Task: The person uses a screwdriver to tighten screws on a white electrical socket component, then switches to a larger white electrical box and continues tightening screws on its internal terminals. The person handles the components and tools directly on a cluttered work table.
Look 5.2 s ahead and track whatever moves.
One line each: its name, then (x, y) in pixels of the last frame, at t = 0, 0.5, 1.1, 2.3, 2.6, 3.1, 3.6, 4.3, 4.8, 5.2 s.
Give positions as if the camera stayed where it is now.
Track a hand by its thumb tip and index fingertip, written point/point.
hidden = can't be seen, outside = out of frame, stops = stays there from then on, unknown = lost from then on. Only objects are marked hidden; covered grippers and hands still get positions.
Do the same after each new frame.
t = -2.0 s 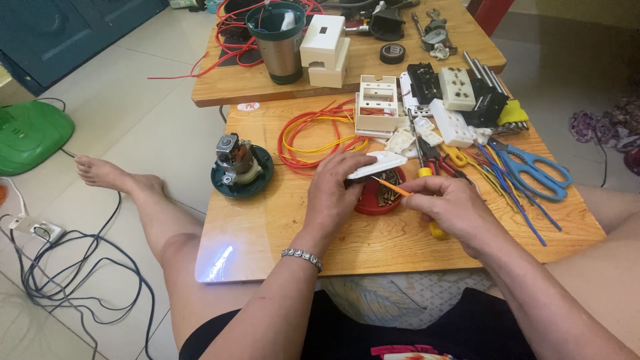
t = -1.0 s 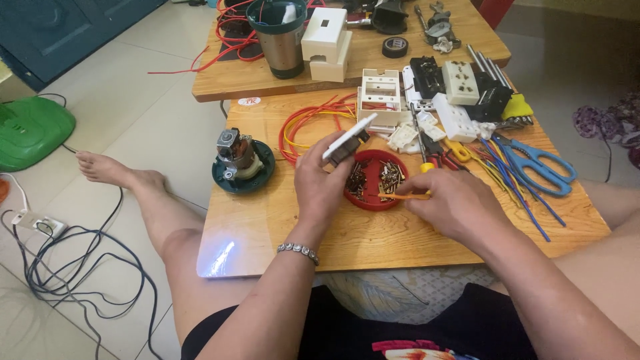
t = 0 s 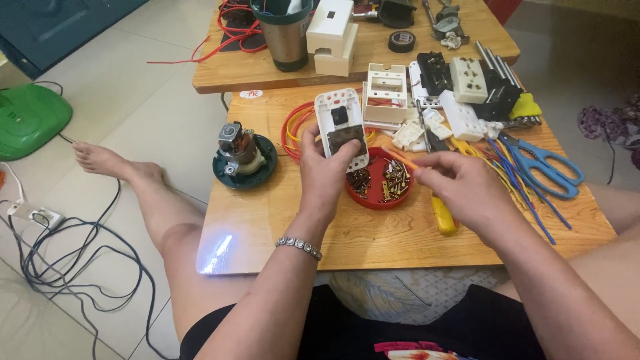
white socket plate: (341, 128) (359, 126) (370, 127) (372, 133) (373, 132) (373, 130) (377, 136) (377, 134) (380, 138) (381, 141)
small orange screwdriver: (410, 164) (397, 163) (399, 171) (409, 191) (405, 193) (402, 173) (413, 174) stops
dark socket terminal cover: (346, 140) (358, 144) (363, 146) (366, 150) (366, 150) (364, 149) (364, 153) stops
left hand: (359, 145)/(330, 123) (374, 157)/(362, 131) (379, 156)/(369, 127) (378, 162)/(372, 138) (378, 158)/(373, 135) (376, 158)/(370, 133) (373, 162)/(373, 134) (372, 163)/(372, 133) (376, 162)/(375, 135) (372, 163)/(374, 138)
right hand: (422, 179)/(417, 169) (406, 175)/(399, 162) (409, 164)/(408, 172) (398, 178)/(394, 169) (395, 175)/(384, 176) (398, 185)/(401, 162) (407, 187)/(405, 159) (411, 186)/(406, 163) (412, 188)/(408, 164) (420, 184)/(416, 165)

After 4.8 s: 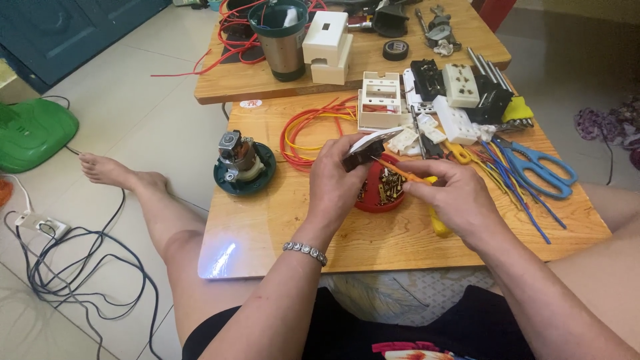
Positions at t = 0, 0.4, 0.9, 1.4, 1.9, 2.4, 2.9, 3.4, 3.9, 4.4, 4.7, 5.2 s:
white socket plate: (374, 141) (375, 144) (380, 150) (385, 154) (386, 170) (388, 171) (348, 135) (358, 139) (360, 138) (361, 141) (365, 142) (369, 143)
small orange screwdriver: (408, 176) (410, 172) (406, 175) (405, 177) (410, 183) (412, 184) (392, 169) (390, 172) (402, 183) (394, 175) (397, 175) (401, 173)
dark socket terminal cover: (360, 158) (362, 159) (365, 162) (367, 166) (370, 177) (372, 179) (352, 151) (358, 156) stops
left hand: (370, 165)/(368, 138) (366, 166)/(368, 142) (366, 169)/(374, 144) (365, 173)/(377, 149) (365, 182)/(382, 162) (368, 185)/(382, 163) (366, 161)/(348, 141) (371, 169)/(356, 146) (372, 169)/(357, 144) (370, 168)/(358, 144) (371, 170)/(361, 144) (372, 169)/(364, 144)
right hand: (406, 190)/(402, 166) (414, 185)/(410, 167) (412, 189)/(407, 172) (410, 189)/(405, 175) (417, 196)/(409, 182) (419, 194)/(412, 183) (403, 176)/(393, 164) (401, 175)/(394, 167) (403, 173)/(395, 168) (398, 190)/(395, 170) (405, 178)/(396, 173) (408, 187)/(404, 173)

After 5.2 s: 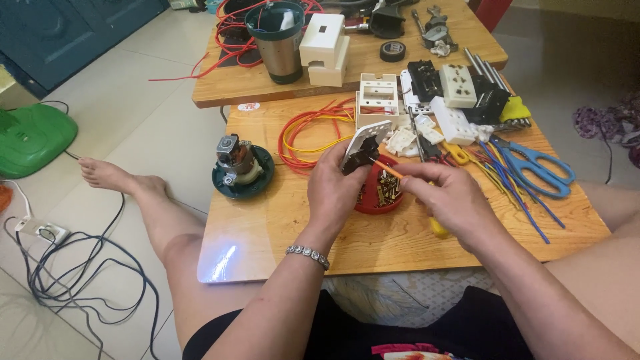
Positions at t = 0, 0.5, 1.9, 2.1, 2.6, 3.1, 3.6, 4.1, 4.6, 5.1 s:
white socket plate: (366, 145) (368, 148) (329, 132) (309, 146) (321, 146) (332, 140) (346, 126) (349, 115) (326, 116) (319, 117)
small orange screwdriver: (398, 175) (405, 171) (403, 189) (397, 188) (399, 198) (403, 142) (380, 133) (390, 91) (420, 115) (416, 124)
dark socket terminal cover: (358, 161) (360, 163) (334, 146) (319, 150) (330, 151) (343, 145) (359, 135) (378, 91) (402, 99) (398, 126)
left hand: (369, 171)/(361, 146) (369, 174)/(363, 147) (348, 156)/(328, 138) (323, 145)/(314, 146) (327, 151)/(326, 144) (352, 137)/(332, 136) (325, 92)/(345, 120) (361, 103)/(352, 111) (331, 105)/(319, 114) (326, 108)/(313, 112)
right hand: (405, 189)/(401, 175) (412, 182)/(406, 167) (416, 199)/(409, 189) (404, 194)/(399, 188) (409, 200)/(407, 196) (383, 149)/(388, 148) (356, 140)/(378, 127) (384, 89)/(386, 109) (416, 80)/(400, 97) (409, 103)/(410, 128)

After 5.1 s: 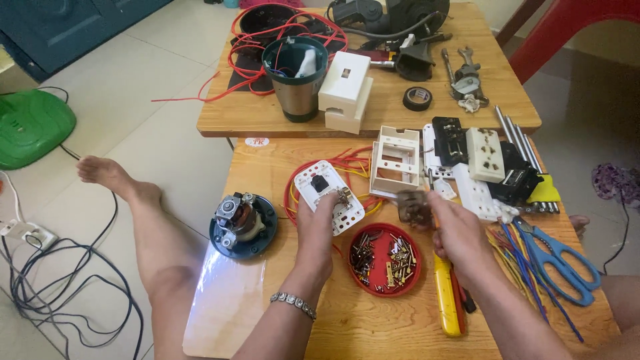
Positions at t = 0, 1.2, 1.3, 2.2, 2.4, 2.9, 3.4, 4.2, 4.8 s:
white socket plate: (329, 196) (340, 215) (344, 217) (360, 226) (353, 217) (337, 199) (352, 199) (326, 201) (349, 188)
small orange screwdriver: (435, 215) (438, 217) (437, 214) (406, 224) (417, 207) (419, 203) (392, 213) (413, 215) (421, 206)
dark socket terminal cover: (414, 207) (388, 213) stops
left hand: (338, 192)/(323, 183) (356, 216)/(336, 201) (360, 215)/(342, 199) (376, 218)/(363, 211) (373, 216)/(356, 206) (349, 195)/(334, 191) (364, 192)/(349, 186) (333, 199)/(314, 185) (353, 199)/(344, 184)
right hand: (431, 194)/(426, 214) (433, 234)/(431, 216) (424, 228)/(424, 214) (385, 228)/(382, 220) (400, 210)/(397, 206) (404, 211)/(410, 207) (371, 225)/(375, 206) (396, 221)/(405, 215) (410, 215)/(409, 212)

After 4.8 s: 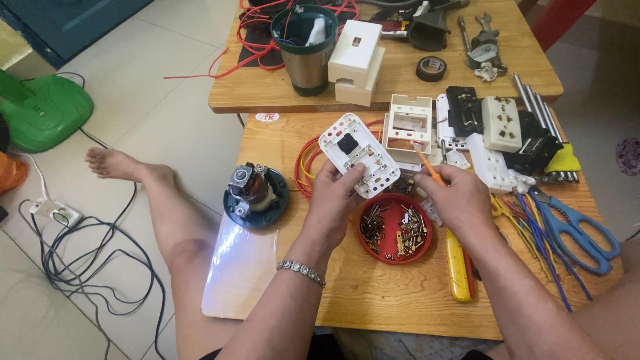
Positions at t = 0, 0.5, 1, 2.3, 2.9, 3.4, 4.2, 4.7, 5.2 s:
white socket plate: (359, 155) (317, 158) (359, 125) (373, 180) stops
small orange screwdriver: (433, 173) (436, 164) (438, 153) (447, 187) (449, 202) (455, 203) (434, 226) (425, 234) (454, 231)
electrical box with white slotted lid: (355, 52) (355, 52) (355, 52) (320, 43) (313, 134) (311, 166) (313, 154) (313, 162) (322, 176)
cream electrical box: (359, 87) (359, 87) (359, 87) (347, 69) (344, 160) (341, 187) (340, 181) (341, 203) (346, 199)
left hand: (364, 166)/(355, 153) (326, 172)/(314, 156) (354, 134)/(339, 123) (343, 99)/(298, 47) (334, 192)/(294, 149) (333, 219)/(290, 185) (349, 196)/(294, 166) (327, 204)/(270, 169) (344, 224)/(286, 180)
right hand: (422, 182)/(421, 180) (425, 168)/(422, 172) (428, 163)/(424, 162) (431, 196)/(426, 190) (434, 211)/(428, 204) (436, 215)/(431, 205) (429, 243)/(432, 235) (421, 245)/(420, 242) (430, 252)/(447, 240)

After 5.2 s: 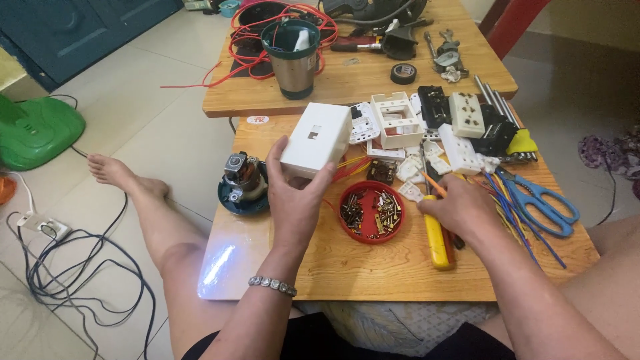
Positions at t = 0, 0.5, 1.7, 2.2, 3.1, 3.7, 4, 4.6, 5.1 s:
small orange screwdriver: (438, 188) (433, 164) (383, 193) (367, 197) (380, 200) (379, 200) (375, 205) (387, 195) (385, 203)
electrical box with white slotted lid: (316, 140) (331, 148) (317, 145) (318, 147) (337, 157) (340, 159) (336, 160) (348, 156) (346, 162)
cream electrical box: (316, 154) (298, 160) stops
left hand: (338, 163)/(284, 134) (357, 175)/(305, 140) (338, 131)/(281, 126) (345, 145)/(277, 129) (368, 164)/(300, 133) (369, 166)/(307, 133) (360, 167)/(309, 135) (374, 164)/(317, 130) (369, 170)/(323, 136)
right hand: (418, 208)/(433, 200) (415, 175)/(421, 179) (385, 192)/(375, 170) (374, 210)/(363, 182) (381, 214)/(378, 186) (383, 215)/(380, 187) (384, 218)/(371, 189) (394, 205)/(381, 183) (402, 217)/(384, 195)

